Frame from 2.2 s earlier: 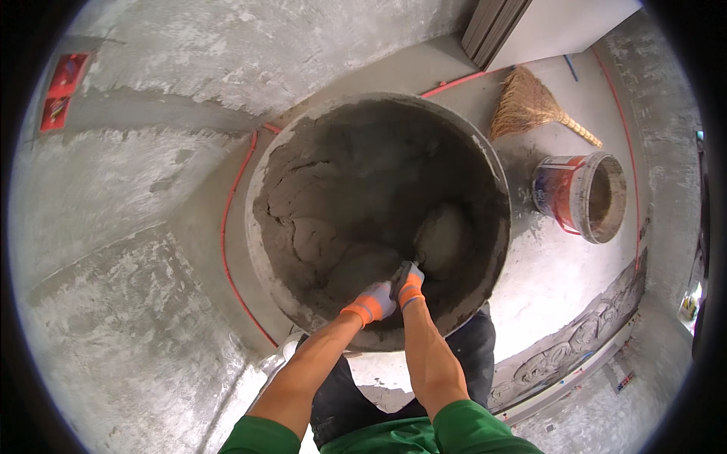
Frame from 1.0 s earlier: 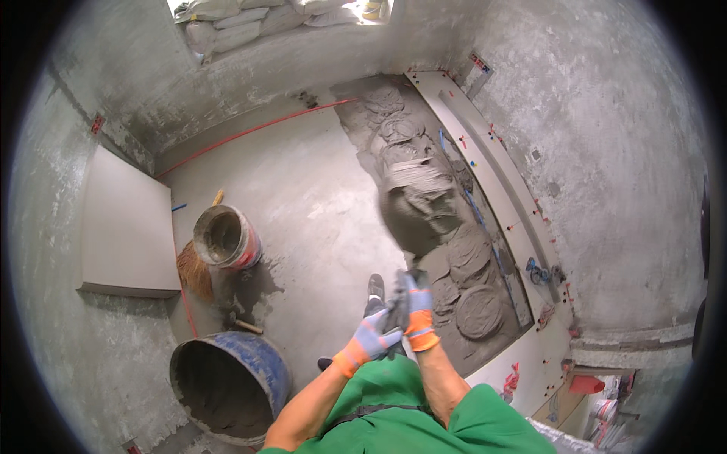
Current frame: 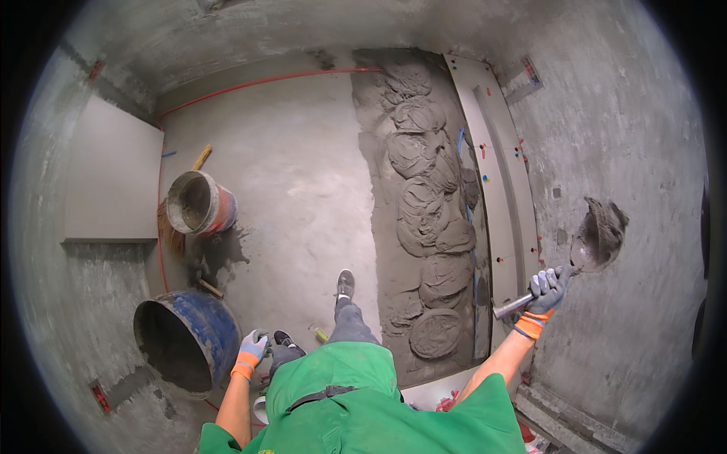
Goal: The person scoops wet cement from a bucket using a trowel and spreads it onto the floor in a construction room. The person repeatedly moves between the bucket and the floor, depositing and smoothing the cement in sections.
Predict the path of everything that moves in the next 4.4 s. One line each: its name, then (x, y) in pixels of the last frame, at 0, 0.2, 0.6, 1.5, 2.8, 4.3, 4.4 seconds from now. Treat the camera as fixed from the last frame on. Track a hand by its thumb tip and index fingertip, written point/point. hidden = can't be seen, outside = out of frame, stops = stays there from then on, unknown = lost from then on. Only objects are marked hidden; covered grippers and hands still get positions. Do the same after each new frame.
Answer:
long-handled metal mortar scoop: (577, 261) (565, 257) (276, 282) (159, 355) (222, 340) (492, 352) (504, 353)
left hand: (265, 337)/(267, 335) (267, 343)/(269, 338) (238, 377)/(235, 369) (185, 383)/(189, 385) (219, 371)/(220, 367) (272, 420)/(266, 409) (265, 420)/(260, 411)
right hand: (569, 267)/(557, 273) (562, 268)/(551, 279) (300, 299)/(284, 324) (166, 365)/(169, 369) (221, 349)/(221, 352) (485, 352)/(475, 357) (498, 354)/(486, 359)

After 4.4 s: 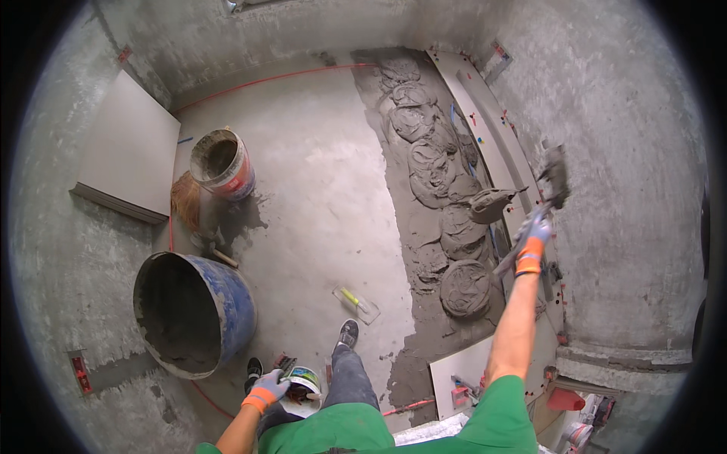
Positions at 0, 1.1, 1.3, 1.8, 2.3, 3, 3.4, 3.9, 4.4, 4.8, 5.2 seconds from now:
long-handled metal mortar scoop: (545, 202) (171, 296) (168, 326) (189, 329) (215, 300) (219, 302) (200, 318) (341, 162) (476, 166) (514, 178) (538, 245)
left hand: (289, 381)/(282, 373) (196, 373)/(194, 362) (189, 381)/(193, 380) (202, 353)/(196, 352) (213, 324)/(213, 323) (218, 336)/(220, 337) (212, 359)/(210, 354) (322, 239)/(322, 227) (273, 226)/(272, 233) (274, 205)/(274, 210) (300, 120)/(298, 124)
right hand: (540, 206)/(532, 218) (167, 322)/(173, 333) (168, 343)/(171, 348) (189, 338)/(192, 341) (218, 311)/(219, 312) (222, 322)/(223, 326) (210, 343)/(213, 348) (327, 193)/(325, 202) (464, 173)/(463, 180) (500, 182)/(496, 191) (521, 240)/(508, 247)

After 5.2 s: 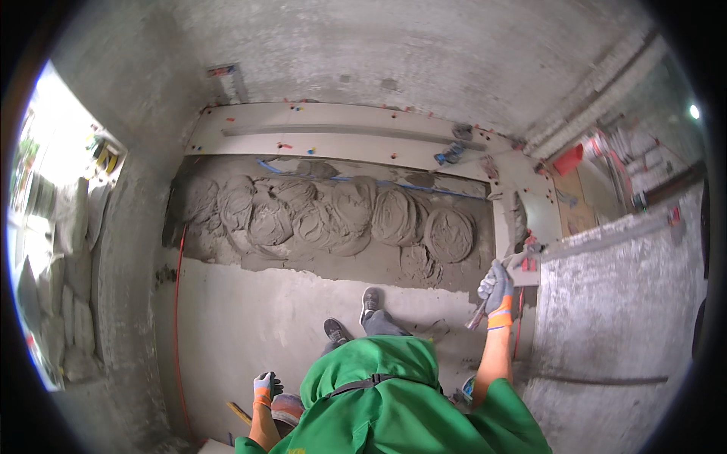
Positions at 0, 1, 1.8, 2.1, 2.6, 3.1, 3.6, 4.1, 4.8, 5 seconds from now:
long-handled metal mortar scoop: (509, 247) (505, 265) (481, 271) (510, 267) (495, 269) (478, 272) (476, 273) (454, 287) (490, 298) (495, 318)
left hand: (271, 372)/(274, 373) (385, 298)/(389, 286) (396, 284)/(400, 274) (396, 281)/(400, 272) (395, 284)/(400, 274) (396, 284)/(400, 275) (397, 282)/(402, 274) (400, 279)/(405, 270) (397, 302)/(399, 296) (388, 309)/(385, 303)
right hand: (497, 260)/(498, 278) (493, 266)/(487, 270) (475, 277)/(468, 280) (492, 279)/(485, 279) (483, 282)/(474, 282) (475, 278)/(465, 282) (473, 278)/(464, 283) (448, 303)/(449, 306) (473, 318)/(468, 321) (472, 337)/(468, 340)

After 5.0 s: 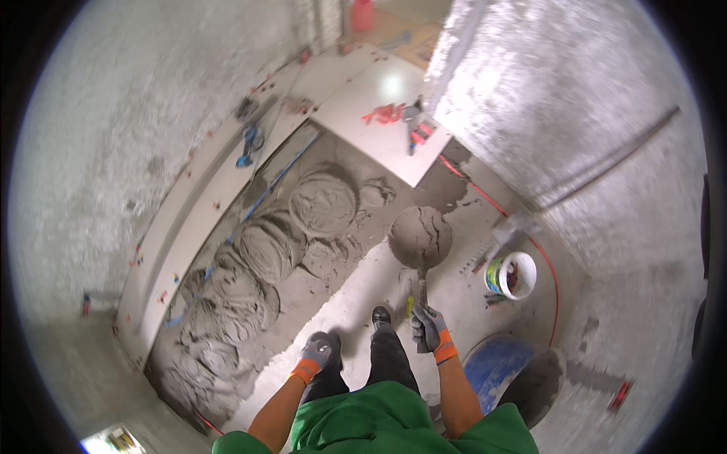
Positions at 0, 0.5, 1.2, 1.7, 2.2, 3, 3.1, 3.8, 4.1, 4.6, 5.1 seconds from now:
long-handled metal mortar scoop: (421, 261) (394, 445) outside (381, 452) outside outside outside (517, 404) (496, 378) (496, 363) (518, 365)
left hand: (329, 349)/(324, 342) (242, 347)/(240, 351) (235, 422)/(231, 420) (251, 451)/(245, 449) (250, 447)/(246, 444) (270, 410)/(269, 408) (278, 400)/(277, 401) (493, 426)/(490, 428) (492, 394)/(492, 395) (497, 375)/(497, 377) (504, 393)/(503, 393)
right hand: (416, 308)/(416, 314) (374, 453)/outside outside (370, 451)/outside outside outside outside (507, 404)/(504, 405) (480, 378)/(477, 378) (484, 361)/(484, 357) (507, 371)/(507, 374)

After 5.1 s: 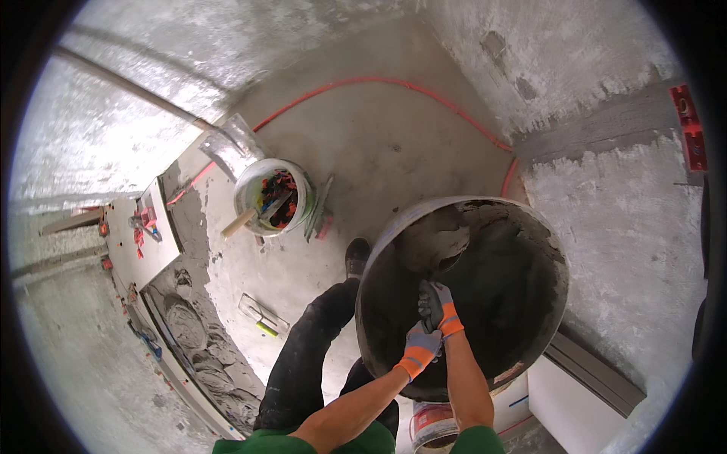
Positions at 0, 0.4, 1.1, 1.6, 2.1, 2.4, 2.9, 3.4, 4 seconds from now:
long-handled metal mortar scoop: (433, 259) (461, 321) (132, 362) (93, 355) (178, 388) (401, 402) (474, 329) (454, 290) (412, 267)
left hand: (439, 331)/(439, 328) (458, 406)/(455, 393) (174, 402)/(177, 400) (137, 384)/(137, 378) (239, 435)/(243, 421) (381, 446)/(387, 433) (452, 377)/(442, 377) (449, 320)/(441, 324) (420, 305)/(420, 309)
right hand: (425, 282)/(426, 289) (454, 352)/(461, 365) (146, 370)/(150, 373) (109, 376)/(113, 376) (189, 405)/(201, 418) (374, 425)/(373, 430) (460, 331)/(458, 341) (439, 293)/(439, 297) (404, 282)/(407, 288)

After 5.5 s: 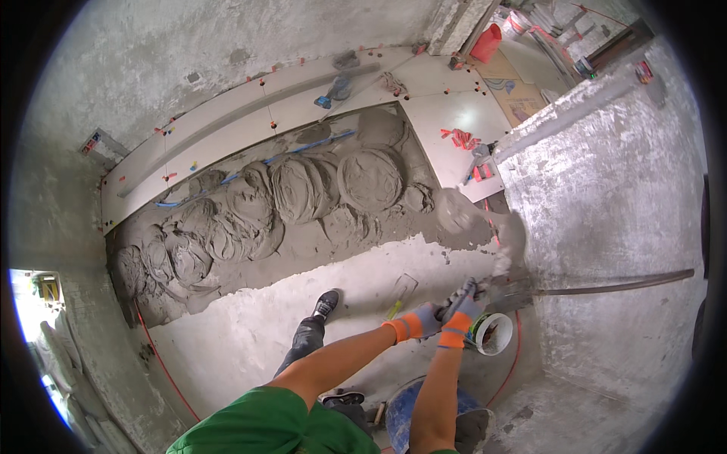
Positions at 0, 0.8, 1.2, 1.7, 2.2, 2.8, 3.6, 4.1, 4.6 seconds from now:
long-handled metal mortar scoop: (498, 263) (484, 408) (433, 452) (389, 414) (424, 394) (457, 433) (360, 281) (413, 319) (444, 446)
left hand: (450, 327)/(444, 324) (422, 425)/(423, 415) outside (449, 410)/(458, 405) (441, 397)/(447, 394) (390, 413)/(396, 406) (272, 363)/(269, 353) (276, 359)/(273, 348) (408, 393)/(410, 388)
right hand: (474, 280)/(468, 288) (467, 405)/(456, 413) (422, 450)/(419, 451) (388, 410)/(386, 407) (425, 391)/(429, 391) (443, 441)/(442, 447) (358, 293)/(354, 303) (397, 336)/(384, 340) (432, 448)/(426, 449)

